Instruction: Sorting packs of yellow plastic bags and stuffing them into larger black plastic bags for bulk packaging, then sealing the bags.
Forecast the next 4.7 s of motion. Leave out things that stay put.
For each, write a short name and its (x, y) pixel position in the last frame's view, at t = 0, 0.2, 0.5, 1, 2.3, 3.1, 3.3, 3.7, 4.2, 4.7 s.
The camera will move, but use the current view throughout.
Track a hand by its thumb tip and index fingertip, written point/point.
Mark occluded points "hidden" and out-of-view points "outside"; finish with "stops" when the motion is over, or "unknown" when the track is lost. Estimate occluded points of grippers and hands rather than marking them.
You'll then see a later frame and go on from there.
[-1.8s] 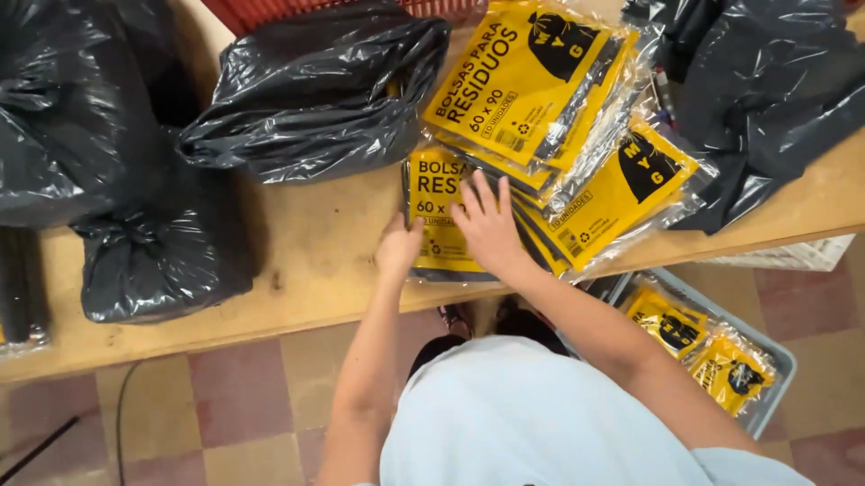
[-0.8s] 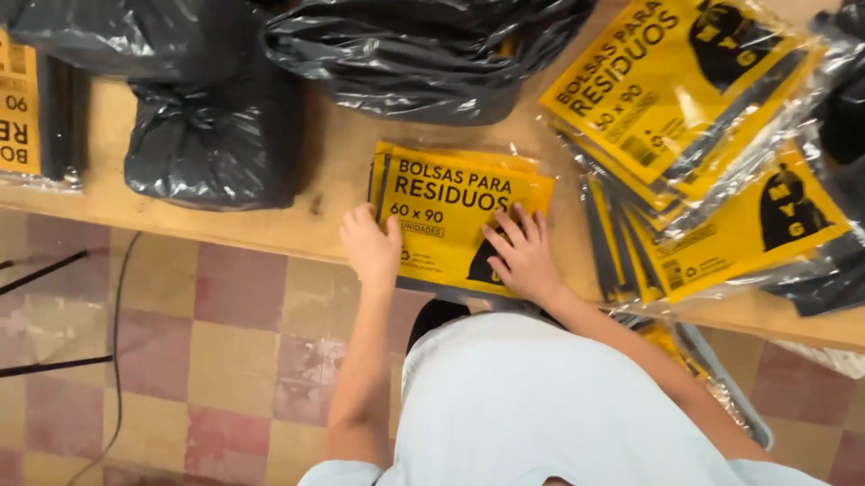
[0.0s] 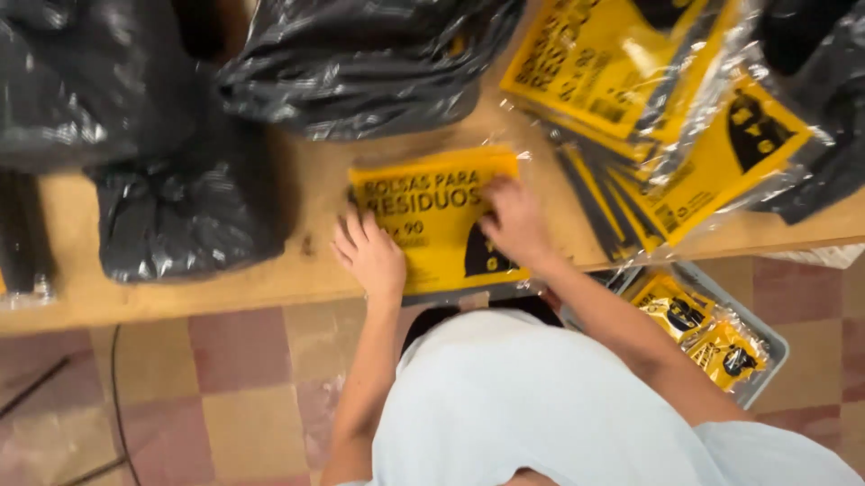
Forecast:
yellow 60x90 bag pack: (601, 47) (601, 47) (614, 47) (579, 96) (423, 232) stops
yellow 60x90 bag pack: hidden hidden hidden (635, 32) (635, 32) (628, 29) (630, 21) (628, 25) (590, 100) (490, 220)
left hand: (380, 233)/(367, 213) (492, 189)/(494, 184) (563, 112)/(565, 117) (579, 137)/(566, 137) (484, 189)/(468, 174) (589, 108)/(575, 109) (581, 84)/(546, 103) (593, 66)/(555, 78) (656, 61)/(623, 50) (475, 219)/(463, 184)
right hand: (480, 216)/(482, 192) (585, 139)/(594, 105) (610, 126)/(609, 127) (636, 36)/(665, 20) (600, 152)/(615, 119) (659, 77)/(663, 78) (651, 72)/(654, 69) (638, 92)/(638, 93) (644, 66)/(642, 52) (529, 202)/(515, 194)

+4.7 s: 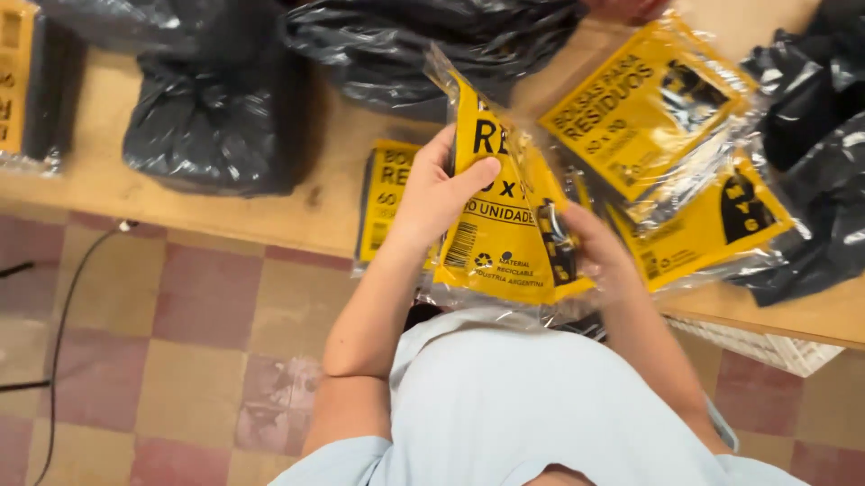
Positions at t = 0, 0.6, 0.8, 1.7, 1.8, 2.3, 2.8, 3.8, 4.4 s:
yellow 60x90 bag pack: (503, 203) (493, 216) (470, 218) (446, 211) (450, 212) (450, 212) (450, 212) hidden hidden
yellow 60x90 bag pack: (646, 108) (646, 108) (646, 108) (646, 108) (646, 108) (653, 108) (669, 109) (455, 215) (435, 213)
yellow 60x90 bag pack: hidden hidden hidden hidden hidden hidden hidden (645, 86) (665, 90)
left hand: (501, 164)/(498, 132) (408, 208)/(415, 203) (387, 179)/(387, 175) (421, 181)/(406, 157) (497, 176)/(492, 162) (587, 149)/(573, 158) (650, 116)/(638, 122) (383, 205)/(360, 197) (614, 166)/(596, 155)
right hand: (544, 194)/(532, 189) (554, 212)/(573, 257) (540, 223)/(543, 252) (577, 205)/(591, 183) (600, 195)/(620, 164) (639, 184)/(633, 170) (673, 146)/(680, 130) (504, 212)/(533, 207) (620, 165)/(642, 150)

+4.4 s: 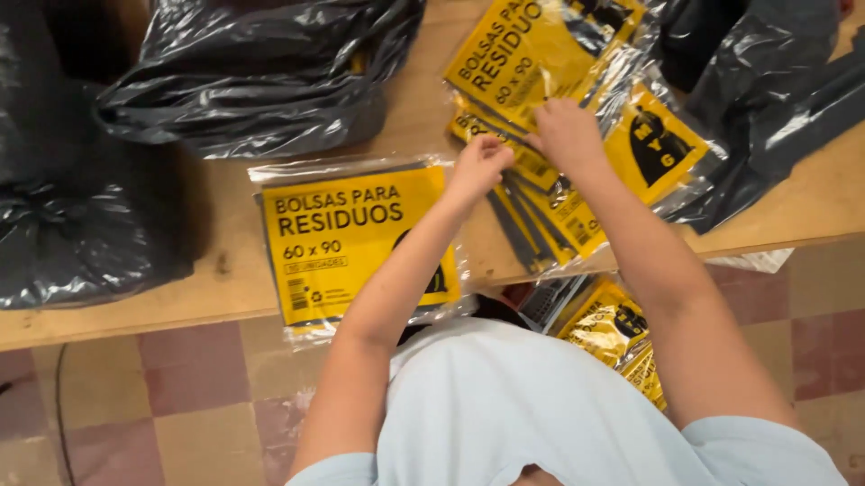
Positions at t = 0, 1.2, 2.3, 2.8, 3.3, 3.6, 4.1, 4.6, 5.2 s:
yellow 60x90 bag pack: (543, 54) (475, 169) (372, 243) (362, 244) (362, 244) (362, 244) hidden hidden hidden
yellow 60x90 bag pack: hidden (550, 101) (550, 101) (550, 101) (543, 129) (617, 137) (370, 248) (362, 245) (371, 253)
left hand: (513, 151)/(497, 140) (428, 195)/(394, 192) (300, 258)/(298, 244) (324, 230)/(309, 218) (513, 149)/(496, 151) (535, 236)/(540, 209) (288, 252)/(263, 243) (311, 252)/(261, 244) (216, 83)/(228, 84)
right hand: (527, 140)/(543, 119) (513, 171)/(511, 143) (439, 225)/(437, 223) (503, 190)/(505, 165) (521, 203)/(518, 199) (587, 155)/(593, 134) (431, 245)/(454, 262) (366, 253)/(411, 216) (298, 59)/(305, 64)

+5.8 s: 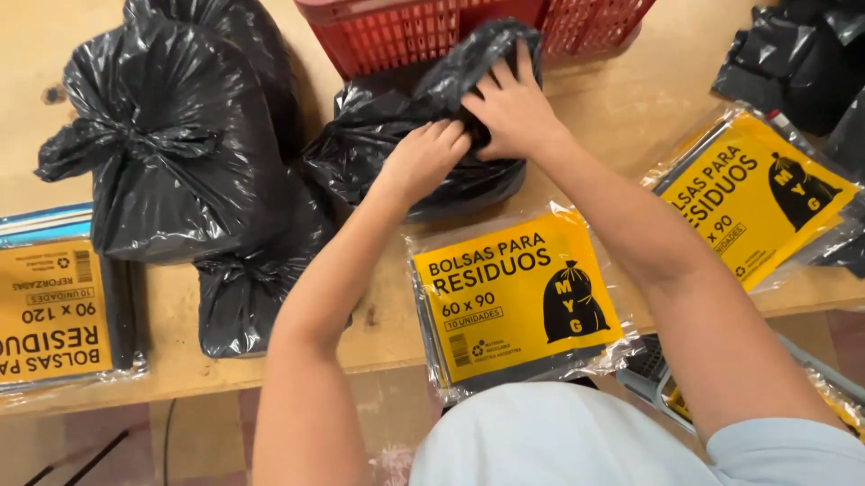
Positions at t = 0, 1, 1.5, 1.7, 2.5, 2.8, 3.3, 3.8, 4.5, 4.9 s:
stack of yellow bag packs: (516, 302) (509, 294) (510, 304) (509, 310) (532, 346) (525, 345) (458, 183) (451, 209) (469, 158) (457, 143)
large black plastic bag with packs inside: (426, 132) (444, 159) (444, 159) (444, 159) (444, 159) (444, 159) (444, 159) (441, 92) (414, 126) (419, 131)
left hand: (453, 149)/(466, 137) (447, 346)/(421, 322) (425, 398)/(438, 384) (499, 366)/(492, 377) (511, 375)/(514, 369) (489, 372)/(473, 364) (438, 153)/(434, 129) (417, 14)/(434, 5) (382, 194)/(382, 193) (392, 257)/(391, 263)
right hand: (481, 149)/(464, 96) (579, 300)/(596, 285) (496, 241)/(503, 218) (482, 276)/(503, 240) (535, 305)/(535, 308) (567, 350)/(532, 328) (477, 207)/(473, 190) (479, 214)/(477, 210) (493, 157)/(493, 162) (453, 146)/(452, 145)

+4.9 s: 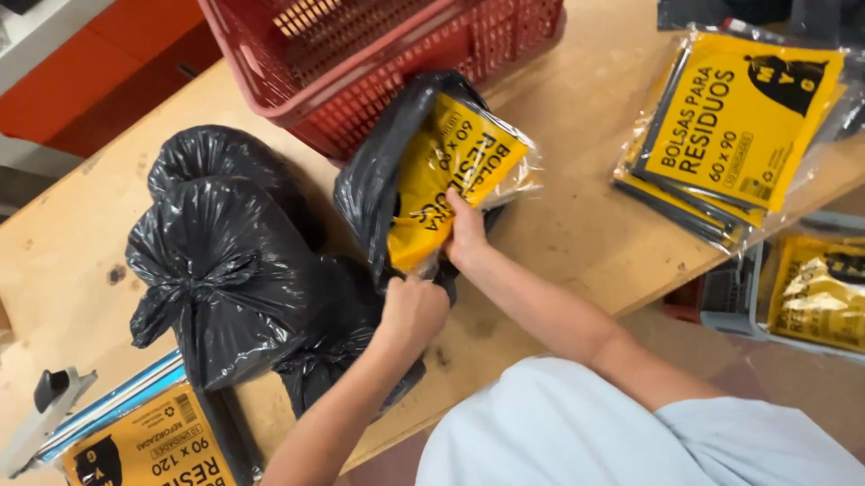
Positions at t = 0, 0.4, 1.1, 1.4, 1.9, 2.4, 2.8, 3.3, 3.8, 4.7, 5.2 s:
stack of yellow bag packs: (449, 178) (443, 184) (431, 160) (410, 166) (422, 164) (418, 167) (442, 164) (476, 194) (522, 245) (509, 209) (503, 201)
large black plastic bag with packs inside: (412, 182) (411, 195) (399, 193) (406, 177) (414, 178) (428, 162) (438, 168) (468, 205) (512, 252) (506, 221) (505, 225)
left hand: (433, 300)/(434, 306) (349, 263)/(360, 263) (418, 234)/(421, 221) (488, 191)/(487, 163) (506, 179)/(508, 179) (514, 188)/(513, 186) (356, 144)/(354, 150) (367, 225)/(378, 233) (352, 303)/(407, 310) (393, 161)/(403, 165) (387, 155)/(397, 166)
right hand: (445, 183)/(445, 182) (448, 186)/(444, 190) (423, 198)/(431, 196) (421, 233)/(429, 227) (465, 283)/(495, 258) (538, 176)/(544, 179) (473, 230)/(481, 232) (547, 152)/(551, 158) (596, 216)/(559, 193) (469, 232)/(445, 213) (488, 238)/(441, 213)

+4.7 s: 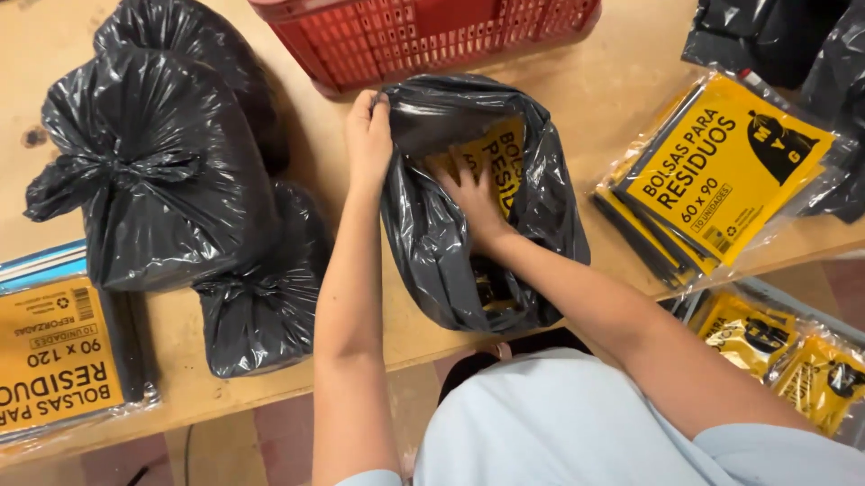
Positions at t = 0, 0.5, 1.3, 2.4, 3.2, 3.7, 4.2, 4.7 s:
stack of yellow bag packs: (487, 189) (483, 180) (471, 210) (471, 210) hidden hidden hidden hidden
large black plastic bag with packs inside: (480, 203) (476, 205) (472, 223) (490, 239) (479, 230) (493, 221) (501, 213) (494, 218)
fanned pile of yellow bag packs: (716, 173) (716, 173) (716, 173) (716, 173) (716, 173) (716, 173) (715, 173) (692, 169)
left hand: (381, 102)/(390, 109) (376, 90)/(383, 107) (483, 379)/(467, 320) (413, 326)/(375, 304) (496, 233)/(467, 209) (469, 209)/(478, 200) (492, 196)/(492, 197) (482, 200)/(479, 194)
right hand: (440, 203)/(421, 175) (457, 215)/(416, 175) (474, 275)/(459, 218) (598, 234)/(651, 192) (488, 201)/(468, 180) (491, 229)/(492, 220) (711, 189)/(751, 154) (721, 194)/(774, 185)

